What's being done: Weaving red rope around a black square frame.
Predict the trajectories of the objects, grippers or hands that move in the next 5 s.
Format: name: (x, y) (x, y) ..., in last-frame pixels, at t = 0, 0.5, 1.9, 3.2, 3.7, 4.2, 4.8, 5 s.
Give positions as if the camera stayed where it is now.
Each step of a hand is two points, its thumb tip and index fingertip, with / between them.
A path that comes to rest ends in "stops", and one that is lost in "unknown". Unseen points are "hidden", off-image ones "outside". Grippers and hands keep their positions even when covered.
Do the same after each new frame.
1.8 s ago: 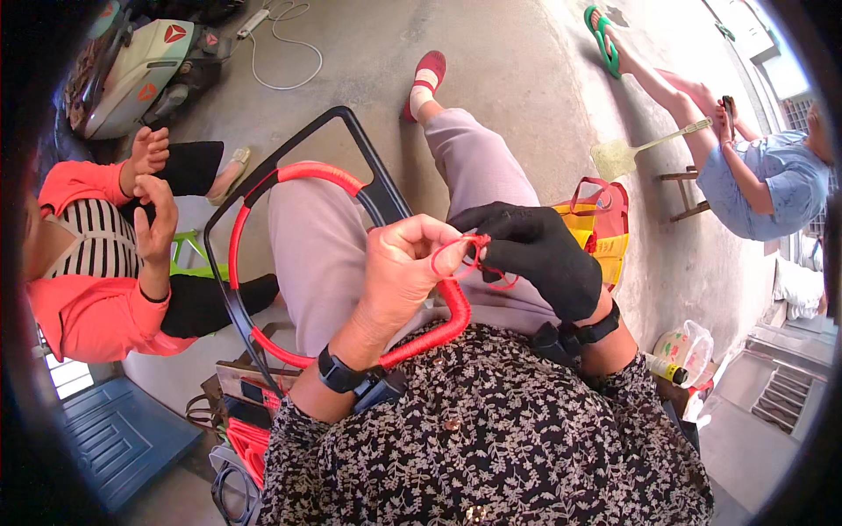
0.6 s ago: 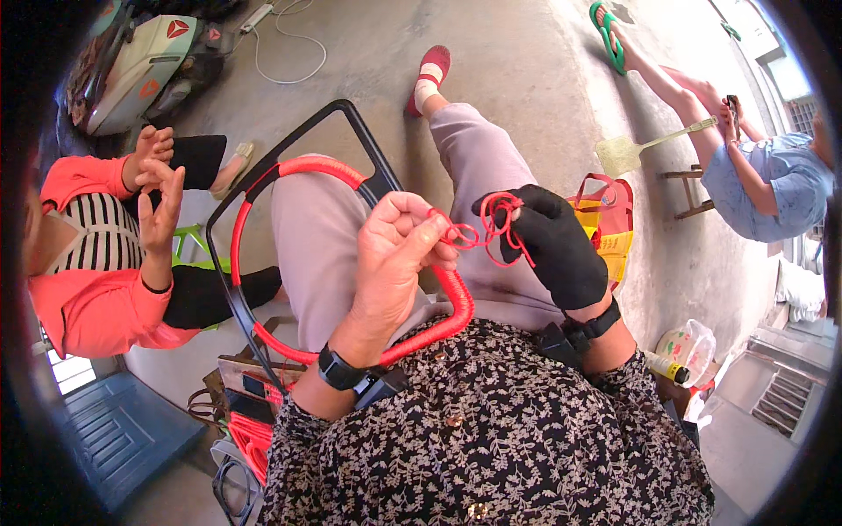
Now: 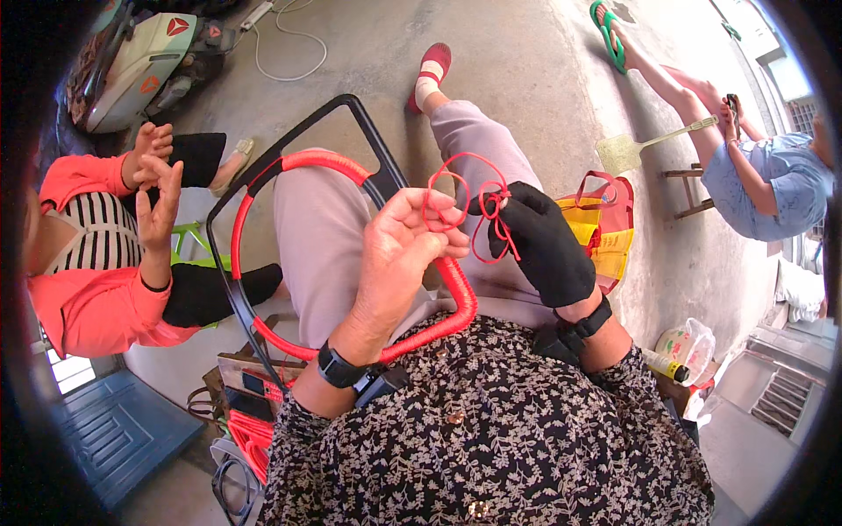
thin red rope: (476, 203) (465, 204) (482, 185) (579, 191) (454, 224) (482, 207) (470, 218) (481, 218)
left hand: (439, 221)/(443, 201) (444, 210)/(452, 214) (449, 220)/(446, 208) (381, 223)/(387, 224) (396, 225)/(407, 231) (404, 234)/(413, 241) stops
right hand: (496, 204)/(489, 214) (480, 218)/(475, 220) (508, 176)/(496, 171) (652, 160)/(643, 158) (461, 230)/(455, 242) (470, 234)/(467, 232) (456, 248)/(455, 237) (475, 234)/(470, 227)

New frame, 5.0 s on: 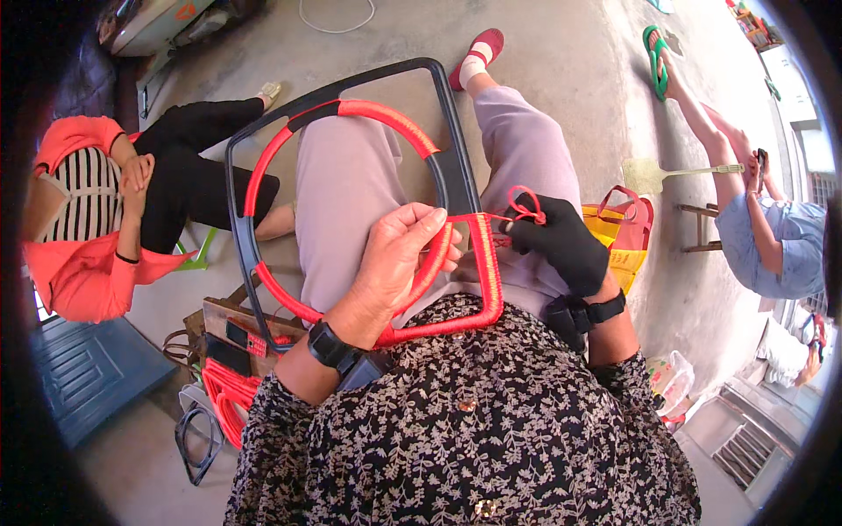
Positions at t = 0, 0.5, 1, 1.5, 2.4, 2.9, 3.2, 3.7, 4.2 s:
thin red rope: (518, 210) (523, 216) (579, 193) (494, 217) (490, 193) (511, 174) (495, 199) (490, 177) (526, 161)
left hand: (437, 212)/(444, 220) (442, 214)/(449, 222) (424, 203)/(442, 208) (432, 212)/(440, 203) (417, 200)/(417, 198) (432, 202)/(430, 194) (423, 198)/(428, 191) (432, 205)/(437, 212) (423, 191)/(438, 200)
right hand: (511, 225)/(505, 217) (518, 209)/(517, 219) (644, 182)/(637, 171) (495, 272)/(490, 256) (523, 197)/(515, 185) (539, 177)/(522, 180) (505, 198)/(499, 215) (509, 183)/(499, 183) (577, 141)/(580, 129)

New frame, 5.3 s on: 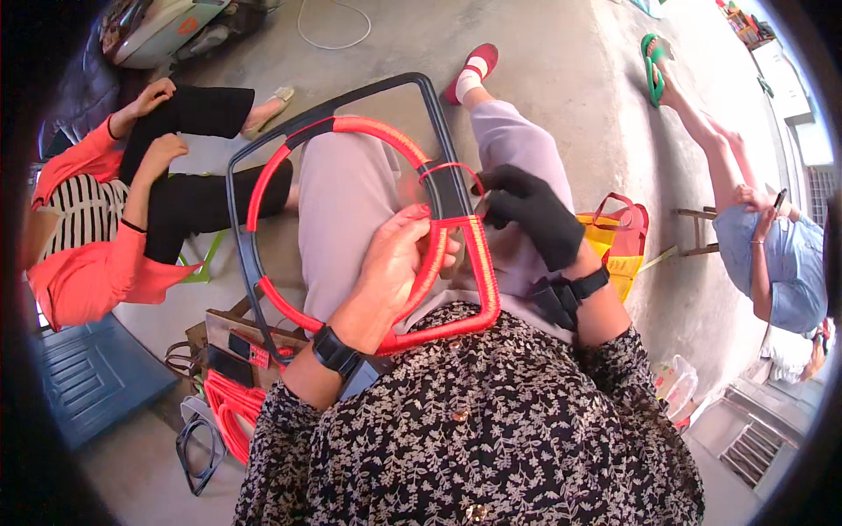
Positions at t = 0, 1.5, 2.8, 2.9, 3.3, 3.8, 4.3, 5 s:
thin red rope: (450, 171) (499, 234) (546, 209) (542, 207) (525, 201) (519, 242) (531, 282) (497, 276)
left hand: (423, 216)/(436, 214) (433, 218)/(432, 216) (413, 205)/(426, 216) (408, 204)/(426, 215) (420, 213)/(426, 214) (505, 257)/(517, 226) (507, 234)/(525, 214) (460, 309)/(451, 330)
right hand: (493, 196)/(482, 186) (478, 247)/(483, 247) (595, 201)/(584, 180) (588, 200)/(576, 178) (552, 207)/(546, 184) (535, 220)/(524, 196) (551, 269)/(541, 254) (619, 251)/(625, 244)

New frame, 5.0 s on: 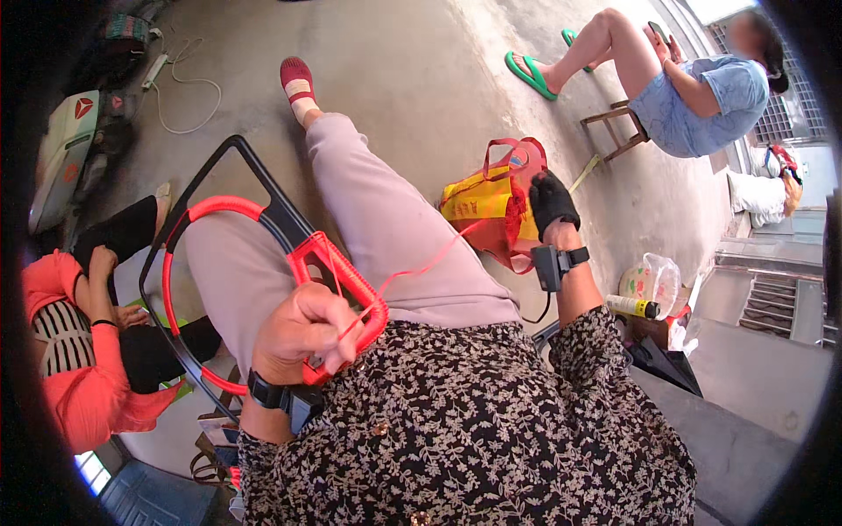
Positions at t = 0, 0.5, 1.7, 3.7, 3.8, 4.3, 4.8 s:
black square frame with ring, partly wrapped in red: (261, 279) (261, 279) (246, 287) (253, 292) (248, 294) (239, 303) (249, 296)
thin red rope: (401, 275) (408, 279) (341, 234) (343, 215) (341, 219) (334, 217) (408, 201)
left hand: (335, 334)/(348, 352) (354, 333)/(369, 341) (285, 256)/(297, 260) (290, 263)/(308, 272) (280, 269)/(294, 283) (268, 263)/(272, 258) (290, 259)/(299, 262)
right hand: (531, 189)/(534, 180) (539, 201)/(539, 192) (348, 246)/(336, 229) (330, 205)/(326, 224) (315, 222)/(308, 237) (365, 221)/(362, 211) (489, 136)/(487, 133)

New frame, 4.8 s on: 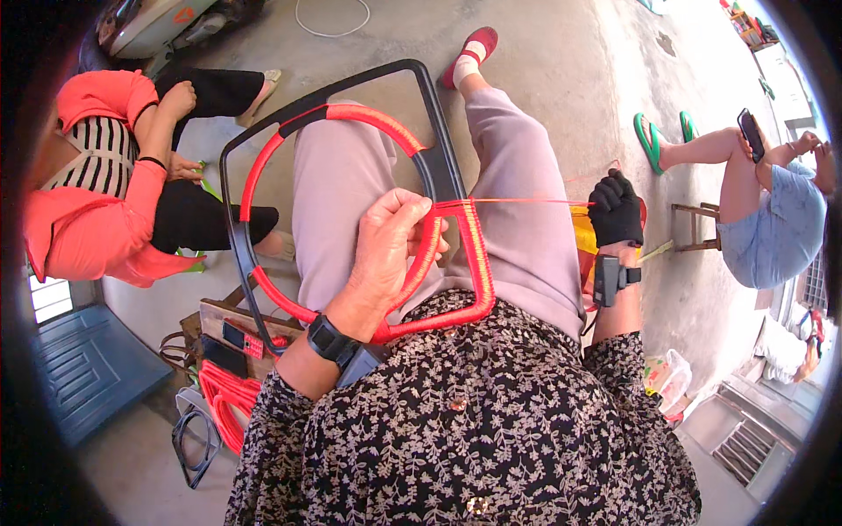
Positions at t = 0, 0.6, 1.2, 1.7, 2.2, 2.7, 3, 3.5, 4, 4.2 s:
thin red rope: (526, 200) (393, 180) (410, 194) (507, 184) (474, 189) (495, 180) (489, 192) (494, 179) (490, 181) (510, 184)
left hand: (419, 197)/(425, 204) (421, 190)/(444, 202) (432, 210)/(452, 227) (431, 204)/(435, 200) (433, 208)/(431, 209) (427, 201)/(430, 209) (420, 191)/(438, 203) (411, 200)/(413, 185) (409, 182)/(419, 178) (423, 190)/(432, 196)
right hand: (621, 182)/(621, 179) (464, 207)/(457, 198) (460, 217)/(447, 209) (574, 171)/(577, 159) (495, 176)/(476, 189) (505, 176)/(495, 193) (502, 195)/(503, 189) (476, 192)/(471, 180) (498, 198)/(499, 186) (574, 164)/(568, 163)

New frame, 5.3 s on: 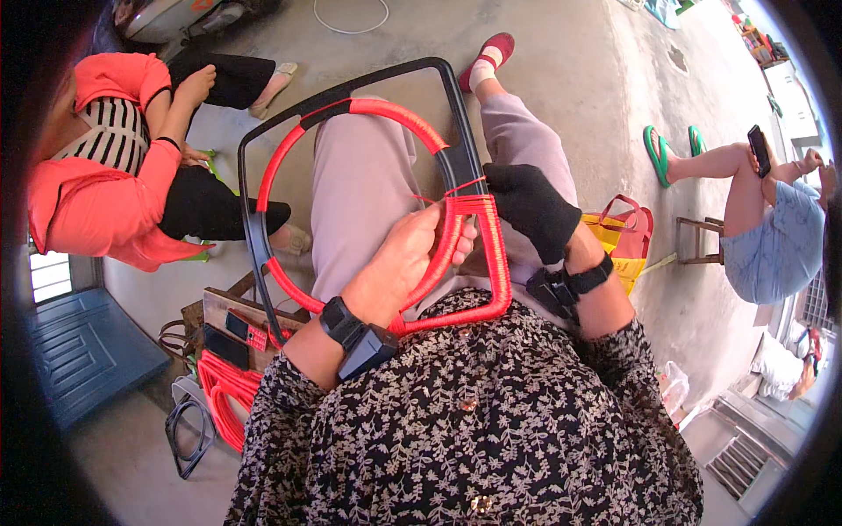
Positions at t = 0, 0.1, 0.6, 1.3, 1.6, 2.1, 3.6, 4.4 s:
thin red rope: (463, 185) (467, 185) (501, 188) (504, 195) (483, 206) (480, 216) (496, 230) (500, 223)
left hand: (443, 199)/(463, 212) (451, 204)/(468, 217) (447, 195)/(455, 190) (448, 188)/(452, 198) (448, 198)/(451, 209) (443, 183)/(448, 191) (445, 216)/(450, 226) (448, 195)/(451, 202)
right hand: (488, 196)/(480, 187) (477, 206)/(467, 201) (535, 189)/(517, 188) (520, 171)/(513, 170) (488, 201)/(486, 211) (487, 230)/(480, 226) (497, 217)/(494, 224) (509, 243)/(503, 246)

